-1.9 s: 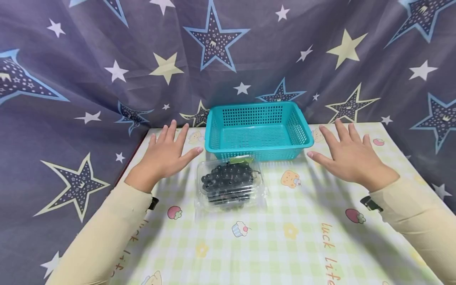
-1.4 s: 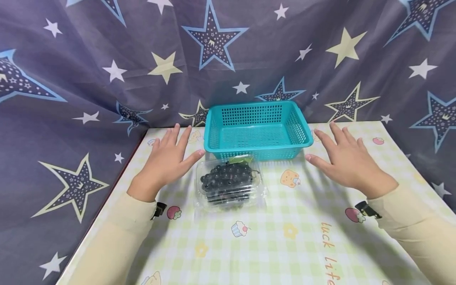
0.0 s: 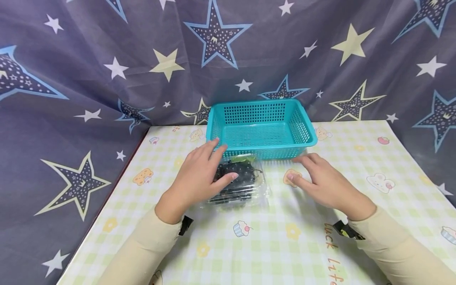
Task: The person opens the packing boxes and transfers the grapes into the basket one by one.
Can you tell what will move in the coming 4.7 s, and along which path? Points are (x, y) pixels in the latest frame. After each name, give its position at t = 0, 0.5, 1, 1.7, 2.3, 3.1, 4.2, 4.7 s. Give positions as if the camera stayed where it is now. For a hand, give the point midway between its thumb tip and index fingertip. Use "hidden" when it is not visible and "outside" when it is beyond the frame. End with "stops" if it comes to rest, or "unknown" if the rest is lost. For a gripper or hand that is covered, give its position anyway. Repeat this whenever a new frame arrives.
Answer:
left hand: (226, 160) (235, 170) (243, 179) (251, 191) (251, 190) (252, 191) (243, 188) (236, 189)
right hand: (284, 167) (279, 178) (272, 186) (268, 194) (265, 195) (265, 197) stops

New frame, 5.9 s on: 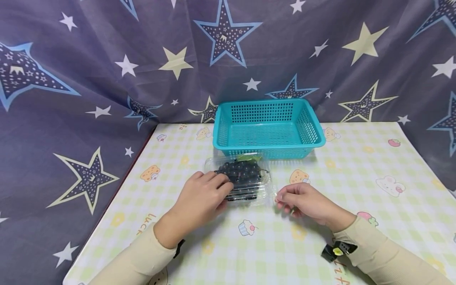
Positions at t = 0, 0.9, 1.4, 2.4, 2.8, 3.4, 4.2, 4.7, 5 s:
left hand: (223, 191) (209, 191) (208, 190) (210, 189) (211, 188) (212, 188) (216, 188) (219, 184) (218, 185)

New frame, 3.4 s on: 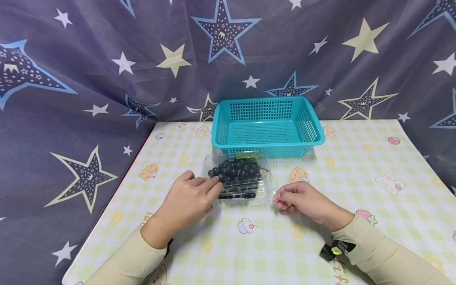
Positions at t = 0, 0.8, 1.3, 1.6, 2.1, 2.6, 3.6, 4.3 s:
left hand: (210, 187) (214, 187) (218, 182) (217, 184) (214, 189) (212, 189) (209, 172) (205, 153)

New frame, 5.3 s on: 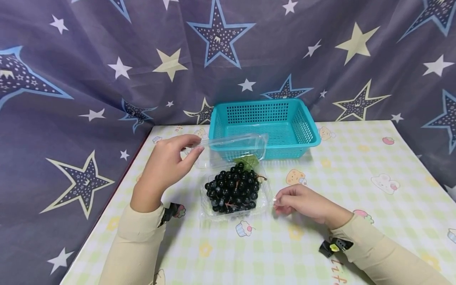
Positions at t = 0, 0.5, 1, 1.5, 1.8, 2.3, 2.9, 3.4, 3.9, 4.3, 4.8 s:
bunch of black grapes with green leaves: (233, 188) (233, 188) (233, 188) (233, 188) (225, 193) (222, 192) (218, 193) (224, 193) (225, 191) (225, 191) (229, 189)
right hand: (270, 205) (267, 197) (260, 182) (258, 179) (256, 175) (254, 171) (250, 170) (250, 167) (252, 164) (253, 163) (257, 160)

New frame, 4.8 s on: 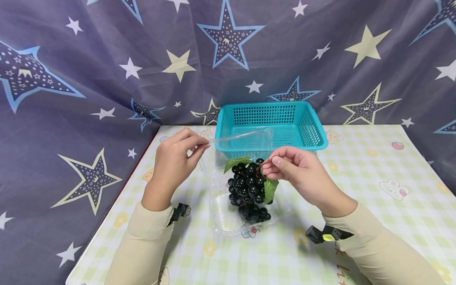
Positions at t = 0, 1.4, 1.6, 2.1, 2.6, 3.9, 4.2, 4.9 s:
bunch of black grapes with green leaves: (250, 188) (266, 175) (271, 171) (284, 162) (297, 154) (312, 118) (309, 112) (304, 96)
right hand: (264, 161) (287, 147) (295, 143) (316, 132) (333, 124) (343, 82) (340, 76) (330, 56)

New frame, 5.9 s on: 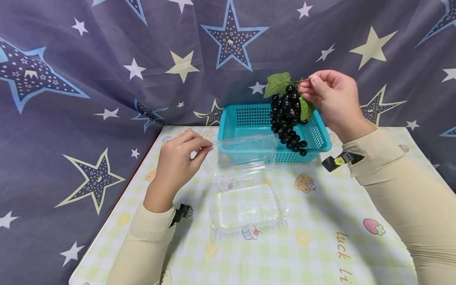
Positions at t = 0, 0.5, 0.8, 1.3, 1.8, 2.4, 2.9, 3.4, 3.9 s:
bunch of black grapes with green leaves: (288, 113) (279, 119) (275, 122) (263, 127) (260, 131) (264, 132) (272, 133) (277, 135) (279, 137)
right hand: (301, 80) (292, 91) (287, 96) (271, 106) (269, 114) (274, 117) (283, 120) (290, 123) (292, 129)

